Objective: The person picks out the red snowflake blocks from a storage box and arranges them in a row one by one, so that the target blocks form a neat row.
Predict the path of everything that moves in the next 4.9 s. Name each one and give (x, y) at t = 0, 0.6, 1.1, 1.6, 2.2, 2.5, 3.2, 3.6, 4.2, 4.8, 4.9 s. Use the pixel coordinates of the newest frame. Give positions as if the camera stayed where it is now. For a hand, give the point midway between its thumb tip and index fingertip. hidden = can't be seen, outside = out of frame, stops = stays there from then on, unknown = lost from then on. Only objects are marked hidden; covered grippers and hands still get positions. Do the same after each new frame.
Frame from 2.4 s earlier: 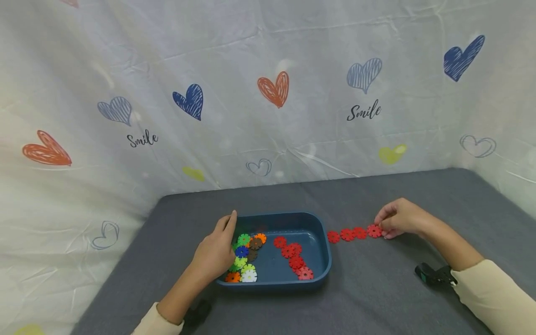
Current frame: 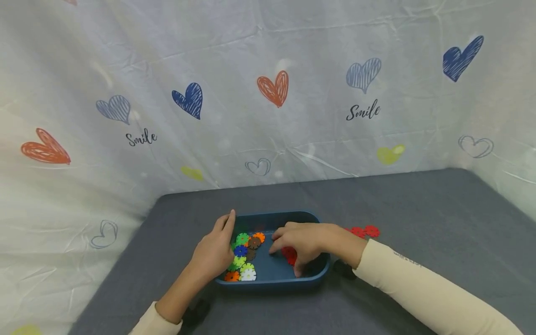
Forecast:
red snowflake block: hidden (287, 259) (282, 253) (279, 247) (279, 244) (281, 243) (287, 236) (307, 224) (332, 221) (360, 217) (366, 217)
right hand: (280, 265) (287, 263) (282, 254) (279, 249) (277, 243) (278, 242) (286, 233) (307, 220) (334, 218) (361, 214) (367, 213)

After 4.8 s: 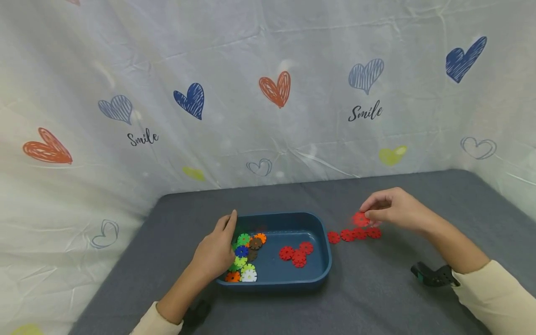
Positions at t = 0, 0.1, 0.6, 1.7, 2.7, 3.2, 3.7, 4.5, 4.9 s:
red snowflake block: (362, 219) (368, 218) (387, 225) (388, 229) stops
right hand: (363, 215) (368, 215) (388, 223) (389, 226) (288, 263) (292, 262) (289, 261) stops

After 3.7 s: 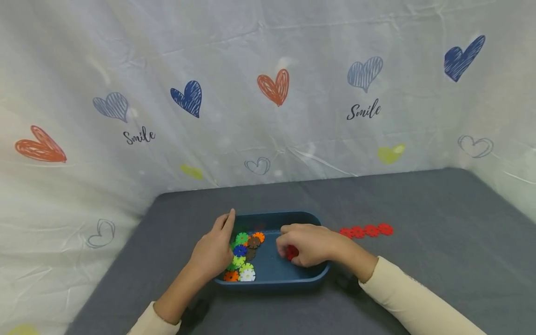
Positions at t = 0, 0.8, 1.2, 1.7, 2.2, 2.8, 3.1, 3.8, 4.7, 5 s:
red snowflake block: (291, 251) (291, 249) (291, 249) (291, 251) (299, 246) (312, 236) (326, 226) (352, 225) (387, 225) (398, 225)
right hand: (287, 261) (284, 257) (286, 257) (287, 256) (296, 244) (311, 233) (325, 223) (351, 222) (386, 222) (396, 223)

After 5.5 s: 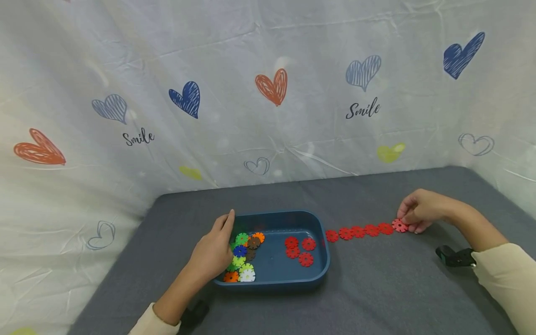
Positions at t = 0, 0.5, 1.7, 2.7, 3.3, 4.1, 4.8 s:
red snowflake block: (291, 243) (291, 243) (289, 248) (285, 251) (289, 242) (301, 225) (318, 220)
right hand: (400, 223) (396, 222) (286, 252) (282, 252) (285, 241) (297, 224) (314, 216)

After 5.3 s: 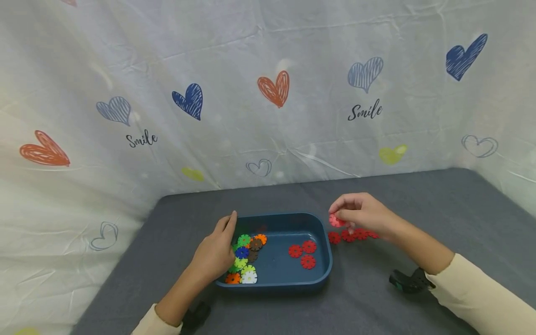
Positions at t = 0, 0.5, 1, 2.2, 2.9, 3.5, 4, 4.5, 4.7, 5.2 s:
red snowflake block: (337, 220) (354, 218) (372, 220) (420, 225) stops
red snowflake block: (310, 247) (310, 247) (310, 247) (310, 247) (310, 247) (310, 247) (310, 247) (305, 251) (303, 253) (299, 257)
red snowflake block: (296, 251) (296, 251) (296, 251) (296, 251) (296, 251) (296, 251) (296, 251) (292, 255) (287, 256) (286, 258)
red snowflake block: (308, 262) (308, 262) (308, 262) (308, 262) (308, 262) (308, 262) (308, 262) (304, 262) (299, 266) (295, 273)
right hand: (332, 215) (350, 213) (368, 215) (417, 221) (417, 224) (392, 221) (312, 242) (298, 256) (300, 258) (299, 262)

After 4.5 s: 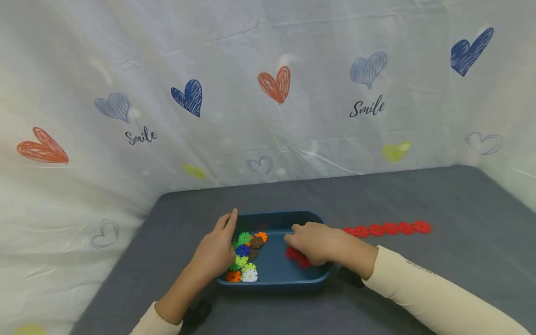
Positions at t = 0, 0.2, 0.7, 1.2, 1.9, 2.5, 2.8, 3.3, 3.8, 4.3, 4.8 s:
red snowflake block: (306, 249) (304, 251) (300, 256) (293, 253) (292, 240) (299, 237) (308, 232) (324, 228) (351, 221) (382, 210) (417, 210)
red snowflake block: (305, 261) (300, 264) (296, 272) stops
right hand: (299, 255) (301, 257) (300, 260) (288, 256) (286, 242) (291, 238) (300, 232) (320, 226) (348, 220) (381, 209) (416, 206)

